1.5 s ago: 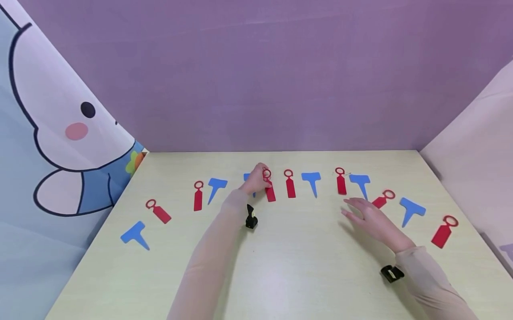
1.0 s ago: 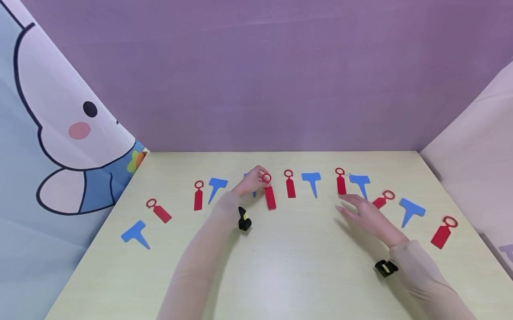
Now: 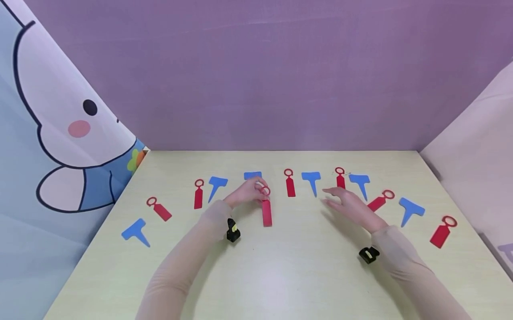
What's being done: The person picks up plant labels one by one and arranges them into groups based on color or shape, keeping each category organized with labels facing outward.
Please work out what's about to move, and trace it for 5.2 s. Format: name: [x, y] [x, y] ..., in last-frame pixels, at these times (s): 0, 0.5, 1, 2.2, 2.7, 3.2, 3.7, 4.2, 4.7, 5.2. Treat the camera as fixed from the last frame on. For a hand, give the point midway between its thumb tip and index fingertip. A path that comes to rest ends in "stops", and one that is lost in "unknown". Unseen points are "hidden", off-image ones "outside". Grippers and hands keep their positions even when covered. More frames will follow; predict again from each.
left hand: [267, 193] [268, 198] [266, 199] [267, 209] [267, 214] [267, 215] unknown
right hand: [323, 196] [317, 194] [316, 193] [300, 179] [294, 175] [287, 175] stops

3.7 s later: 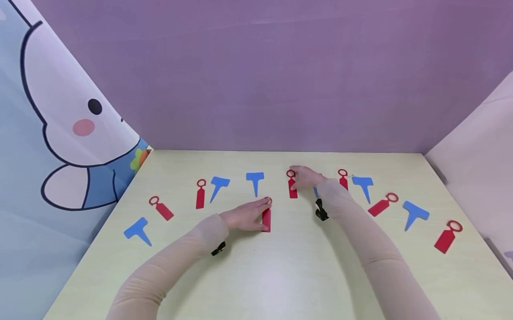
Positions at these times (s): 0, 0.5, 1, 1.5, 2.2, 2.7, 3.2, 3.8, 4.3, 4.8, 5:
red ring-top plant label: [293, 187] [292, 186] [292, 187] [293, 189] [293, 194] [290, 201] [285, 209] [283, 214] stops
right hand: [289, 178] [288, 178] [289, 180] [289, 177] [294, 176] [290, 182] [285, 188] [281, 194] [279, 196] stops

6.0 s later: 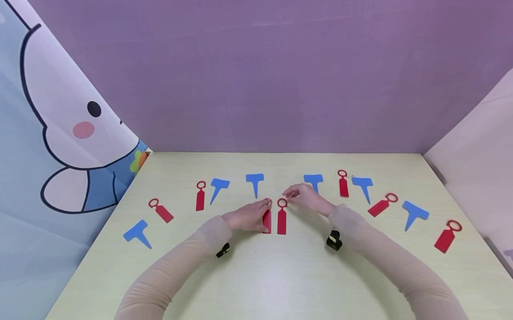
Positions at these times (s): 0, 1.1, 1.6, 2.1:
right hand: [284, 198] [315, 192] [331, 185] [341, 182]

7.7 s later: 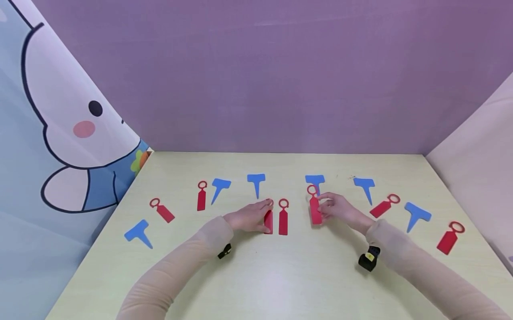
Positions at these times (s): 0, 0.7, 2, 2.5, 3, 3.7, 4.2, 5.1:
red ring-top plant label: [315, 207] [306, 214] [299, 219] stops
right hand: [317, 204] [308, 212] [301, 216] [300, 217] [299, 218] [304, 216] [321, 208] [370, 197]

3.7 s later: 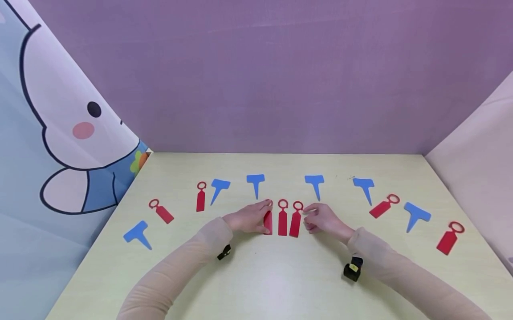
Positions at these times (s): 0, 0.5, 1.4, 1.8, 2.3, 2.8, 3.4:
right hand: [303, 216] [320, 209] [369, 198] [374, 195] [377, 195] [382, 197] [388, 199]

